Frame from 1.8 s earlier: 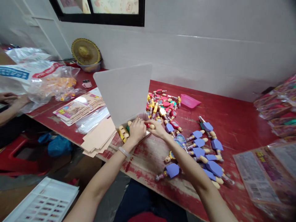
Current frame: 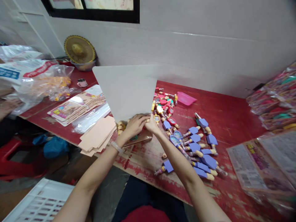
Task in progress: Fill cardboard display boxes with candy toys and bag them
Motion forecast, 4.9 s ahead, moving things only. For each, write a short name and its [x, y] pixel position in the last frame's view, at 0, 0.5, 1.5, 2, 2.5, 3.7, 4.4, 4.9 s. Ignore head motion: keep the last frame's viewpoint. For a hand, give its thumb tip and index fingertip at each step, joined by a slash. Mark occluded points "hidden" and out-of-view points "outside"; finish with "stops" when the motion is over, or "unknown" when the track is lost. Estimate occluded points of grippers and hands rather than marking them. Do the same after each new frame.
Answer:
purple candy toy: hidden [176, 152] [141, 133] [141, 136] [141, 138] [141, 133] stops
left hand: [146, 122]/[151, 118] [147, 117]/[148, 120] [151, 120]/[148, 121] [151, 123]/[150, 122] [151, 125]/[148, 126] [122, 122]/[118, 117] [124, 122]/[120, 120] [123, 122]/[119, 120]
right hand: [144, 123]/[145, 117] [169, 138]/[171, 133] [140, 134]/[141, 132] [140, 136]/[141, 133] [138, 139]/[140, 136] unknown

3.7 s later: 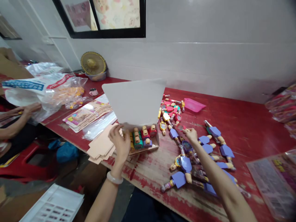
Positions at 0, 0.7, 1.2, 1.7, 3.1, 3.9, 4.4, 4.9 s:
printed cardboard display box: [137, 123] [137, 123] [138, 122] [137, 123] [140, 122] [141, 122] [141, 121] [144, 152]
red candy toy: hidden hidden [178, 118] [187, 125] [156, 137] [156, 136] [155, 136] hidden

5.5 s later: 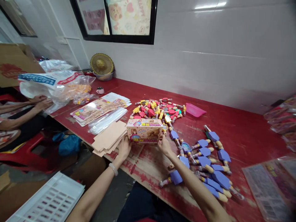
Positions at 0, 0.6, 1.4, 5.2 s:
printed cardboard display box: [145, 132] [145, 131] [142, 133] [152, 146]
left hand: [130, 142]/[129, 138] [130, 141]/[131, 140] [118, 133]/[120, 129] unknown
right hand: [159, 141]/[158, 137] [159, 141]/[157, 141] [141, 119]/[144, 115] [137, 131]/[136, 127]

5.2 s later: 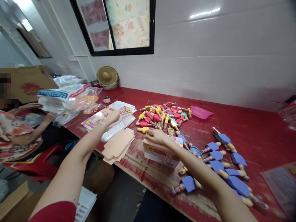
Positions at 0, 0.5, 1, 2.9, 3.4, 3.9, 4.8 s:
clear plastic bag: [118, 126] [121, 119] [145, 114] [169, 167] [165, 158] [162, 147] [159, 161]
right hand: [145, 136]/[144, 133] [141, 126]/[142, 121] [154, 105]/[155, 108] [176, 136]/[179, 140] unknown

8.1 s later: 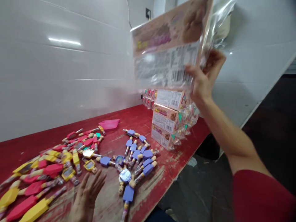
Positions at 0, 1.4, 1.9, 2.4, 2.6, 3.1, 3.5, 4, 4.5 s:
printed cardboard box blank: hidden hidden hidden outside [27, 168] [38, 154] [50, 171] outside [79, 198]

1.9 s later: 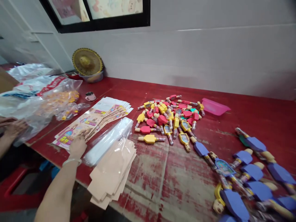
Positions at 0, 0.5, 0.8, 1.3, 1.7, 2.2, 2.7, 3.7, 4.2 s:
printed cardboard box blank: [86, 122] [108, 112] [206, 125] hidden hidden outside outside hidden hidden
left hand: [84, 142]/[84, 137] [74, 147]/[78, 141] [98, 214]/[105, 212] unknown

